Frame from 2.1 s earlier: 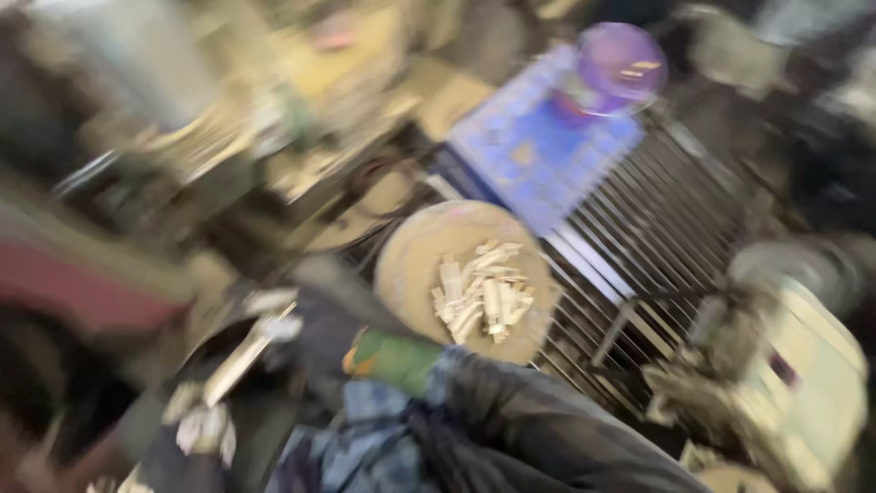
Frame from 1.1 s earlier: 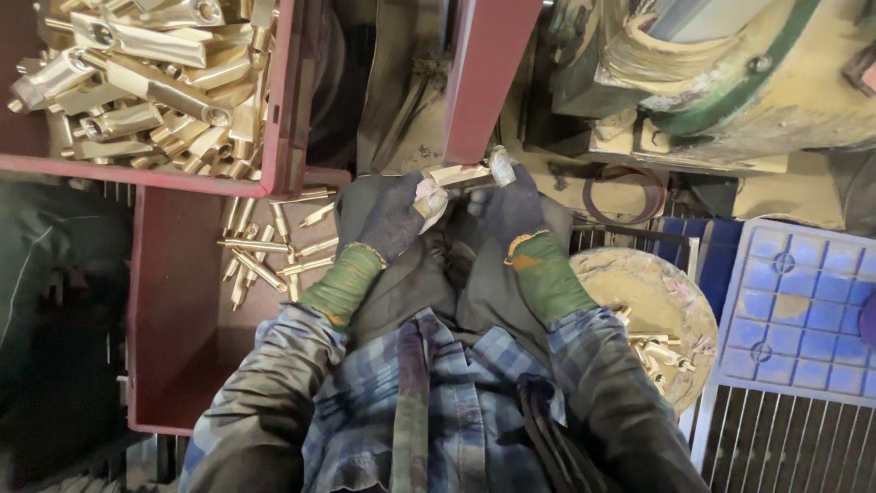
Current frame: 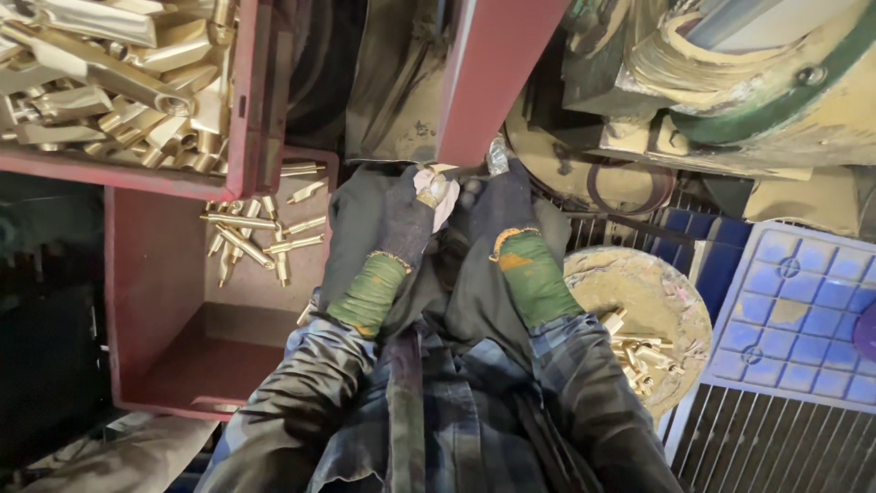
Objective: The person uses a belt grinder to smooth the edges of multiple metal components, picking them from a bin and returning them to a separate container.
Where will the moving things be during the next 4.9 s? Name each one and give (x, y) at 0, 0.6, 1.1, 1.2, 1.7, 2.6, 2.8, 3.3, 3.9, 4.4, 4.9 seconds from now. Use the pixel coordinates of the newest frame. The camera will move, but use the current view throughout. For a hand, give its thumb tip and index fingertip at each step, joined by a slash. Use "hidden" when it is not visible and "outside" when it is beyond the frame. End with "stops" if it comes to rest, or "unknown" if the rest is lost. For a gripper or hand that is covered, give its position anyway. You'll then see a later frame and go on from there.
brass lever handle: (463, 168) (476, 165) (454, 272) (449, 282) (447, 172) (435, 145) (442, 154) (441, 158) (348, 109) hidden hidden
left hand: (436, 186)/(441, 180) (451, 169)/(455, 172) (407, 235)/(423, 213) (430, 237)/(440, 210) (420, 133)/(427, 141) (406, 122)/(414, 128) (411, 124)/(419, 128) (411, 141)/(420, 143) (302, 83)/(309, 71) outside (404, 236)/(395, 217)
right hand: (495, 161)/(489, 154) (506, 157)/(496, 162) (500, 254)/(448, 221) (486, 258)/(432, 219) (464, 213)/(471, 185) (453, 184)/(470, 172) (458, 191)/(474, 185) (460, 188)/(462, 171) (621, 240)/(626, 231) (604, 308)/(621, 302) (631, 286)/(680, 262)

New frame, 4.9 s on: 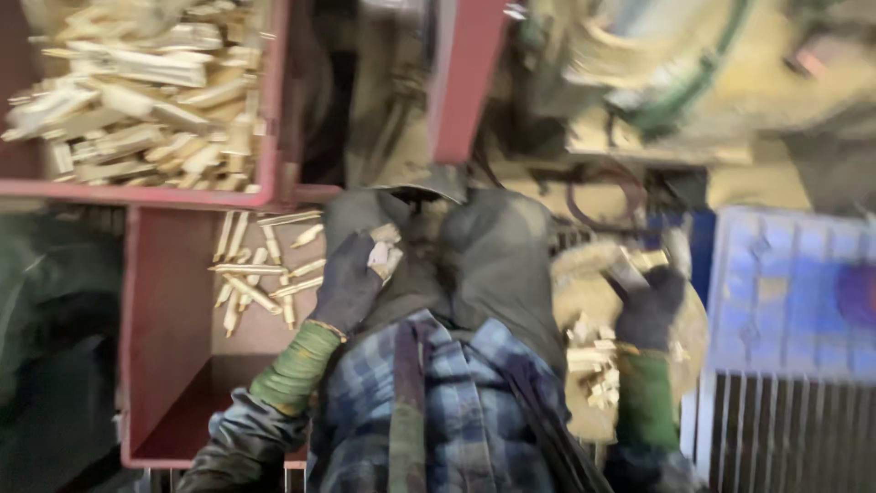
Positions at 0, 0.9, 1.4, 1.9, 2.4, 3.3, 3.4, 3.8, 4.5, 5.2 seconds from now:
brass lever handle: (623, 260) (456, 209) (449, 211) (467, 232) (447, 177) (446, 168) (447, 161) (441, 174) (464, 230) (461, 163)
left hand: (397, 251)/(387, 234) (457, 188)/(449, 187) (451, 183)/(447, 189) (440, 230)/(458, 210) (432, 194)/(413, 178) (413, 157)/(417, 166) (411, 155)/(420, 165) (421, 159)/(433, 164) (411, 255)/(414, 224) (444, 178)/(437, 171)
right hand: (621, 273)/(664, 245) (450, 232)/(451, 202) (442, 229)/(447, 187) (524, 236)/(479, 224) (483, 178)/(478, 148) (495, 170)/(483, 152) (478, 172)/(483, 154) (457, 182)/(459, 163) (502, 237)/(500, 198) (477, 185)/(479, 159)

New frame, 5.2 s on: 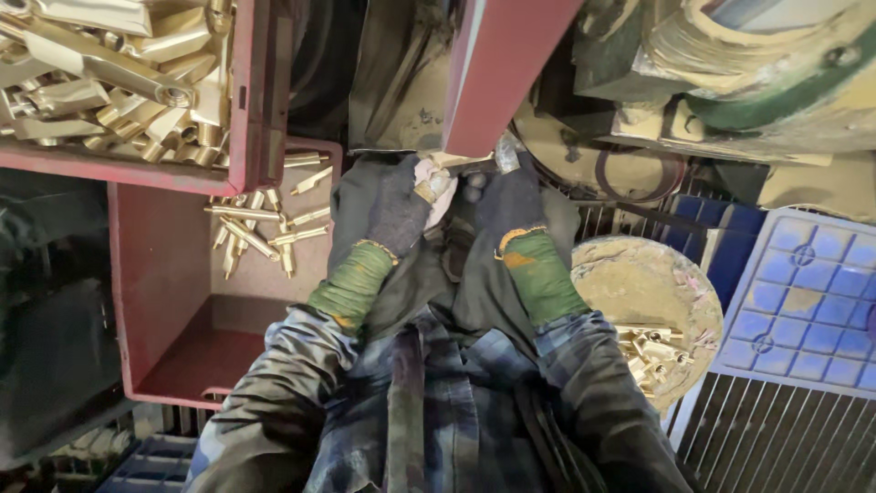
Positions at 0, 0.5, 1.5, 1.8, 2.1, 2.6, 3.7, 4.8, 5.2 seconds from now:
brass lever handle: (463, 159) (467, 164) (481, 173) (493, 241) (459, 264) (447, 163) (445, 169) outside hidden
left hand: (442, 177)/(436, 165) (454, 173)/(455, 172) (462, 177)/(465, 181) (408, 236)/(422, 213) (427, 223)/(442, 209) (414, 131)/(420, 130) (422, 149)/(423, 147) outside (353, 174)/(343, 150)
right hand: (478, 182)/(484, 154) (477, 175)/(478, 154) (515, 165)/(503, 176) (480, 262)/(510, 214) (524, 277)/(462, 220) (468, 198)/(480, 170) (470, 195)/(474, 184) (597, 298)/(617, 295) (578, 296)/(598, 293)

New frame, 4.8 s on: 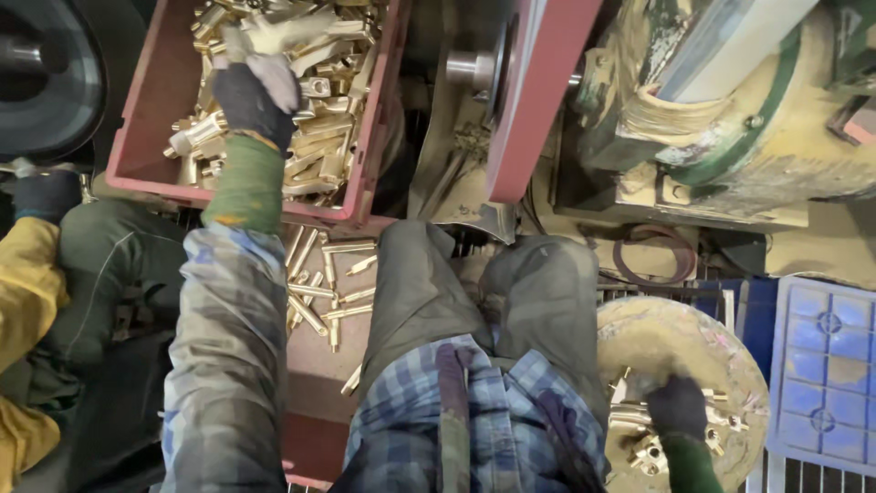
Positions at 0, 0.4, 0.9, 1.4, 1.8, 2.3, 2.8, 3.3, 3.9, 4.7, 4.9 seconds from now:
brass lever handle: hidden hidden (654, 349) (544, 328) (512, 278) (499, 281) (511, 270) (517, 252) (495, 233) (509, 226) (510, 232)
left hand: (279, 66)/(300, 81) (418, 246)/(410, 226) (414, 296)/(411, 279) (539, 312)/(536, 279) (509, 277)/(507, 258) (498, 255)/(499, 254) (497, 269)/(501, 255) (497, 281)/(481, 256) (476, 242)/(472, 240) (472, 208)/(484, 224) (491, 218)/(496, 232)
right hand: (639, 378)/(660, 376) (619, 376)/(639, 375) (669, 349)/(679, 335) (555, 353)/(585, 315) (510, 305)/(517, 261) (491, 290)/(497, 251) (525, 295)/(523, 256) (559, 245)/(547, 222) (534, 231)/(530, 219) (525, 240)/(529, 225) (516, 245)/(522, 229)

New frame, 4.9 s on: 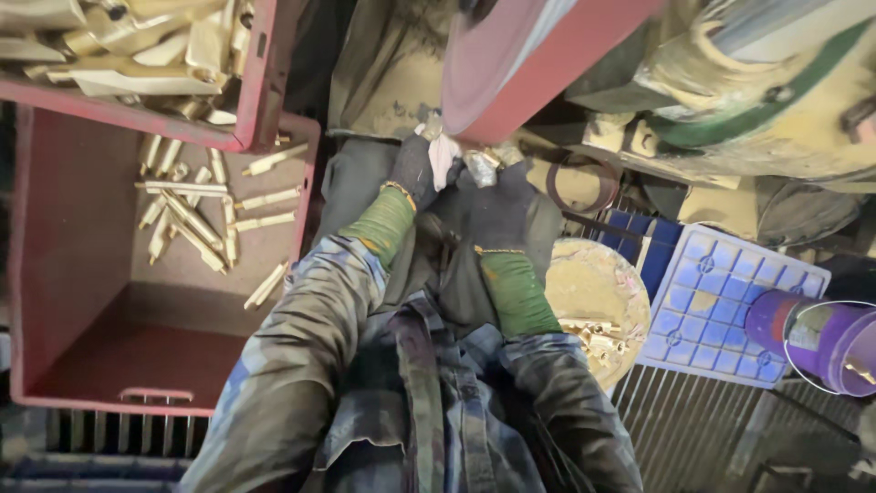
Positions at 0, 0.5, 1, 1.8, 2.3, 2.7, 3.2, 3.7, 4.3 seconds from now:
brass lever handle: (472, 148) (490, 251) (493, 187) (479, 159) (483, 157) (484, 161) (500, 266) (476, 196) (462, 154)
left hand: (450, 127)/(453, 145) (390, 224)/(386, 200) (455, 207)/(451, 186) (464, 167)/(465, 171) (467, 164)/(466, 165) (469, 167)/(465, 177) (449, 225)/(451, 212) (457, 156)/(460, 158) (432, 122)/(436, 130)
right hand: (479, 166)/(489, 147) (516, 286)/(533, 242) (553, 191)/(542, 155) (497, 168)/(499, 156) (522, 144)/(508, 149) (516, 163)/(507, 159) (560, 254)/(500, 217) (484, 242)/(501, 204) (472, 188)/(489, 173)

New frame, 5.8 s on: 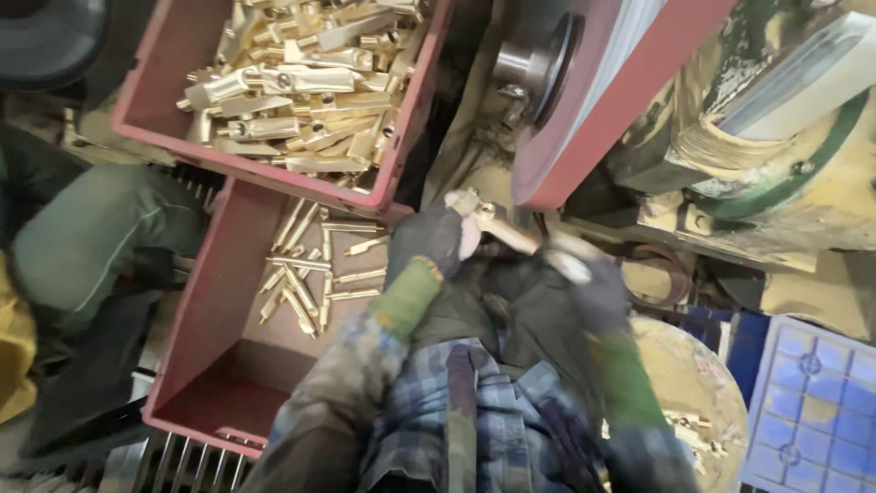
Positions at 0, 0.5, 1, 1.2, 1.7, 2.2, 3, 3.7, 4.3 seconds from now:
brass lever handle: (495, 226) (425, 196) (325, 153) (271, 130) (271, 130) (271, 130) (271, 130) hidden hidden
brass lever handle: hidden hidden (652, 351) (586, 303) (519, 241) (508, 252) (535, 231) (510, 214) (519, 213)
left hand: (472, 207)/(473, 201) (243, 60)/(248, 81) (430, 267)/(426, 253) (495, 290)/(495, 268) (525, 234)/(517, 226) (514, 229)/(510, 230) (504, 254)/(504, 220) (493, 222)/(491, 221) (487, 202)/(493, 208)
right hand: (568, 264)/(566, 253) (615, 411)/(615, 395) (643, 360)/(640, 348) (579, 327)/(586, 283) (516, 259)/(520, 225) (504, 255)/(509, 225) (580, 233)/(574, 205) (549, 217)/(542, 209) (544, 227)/(545, 215)

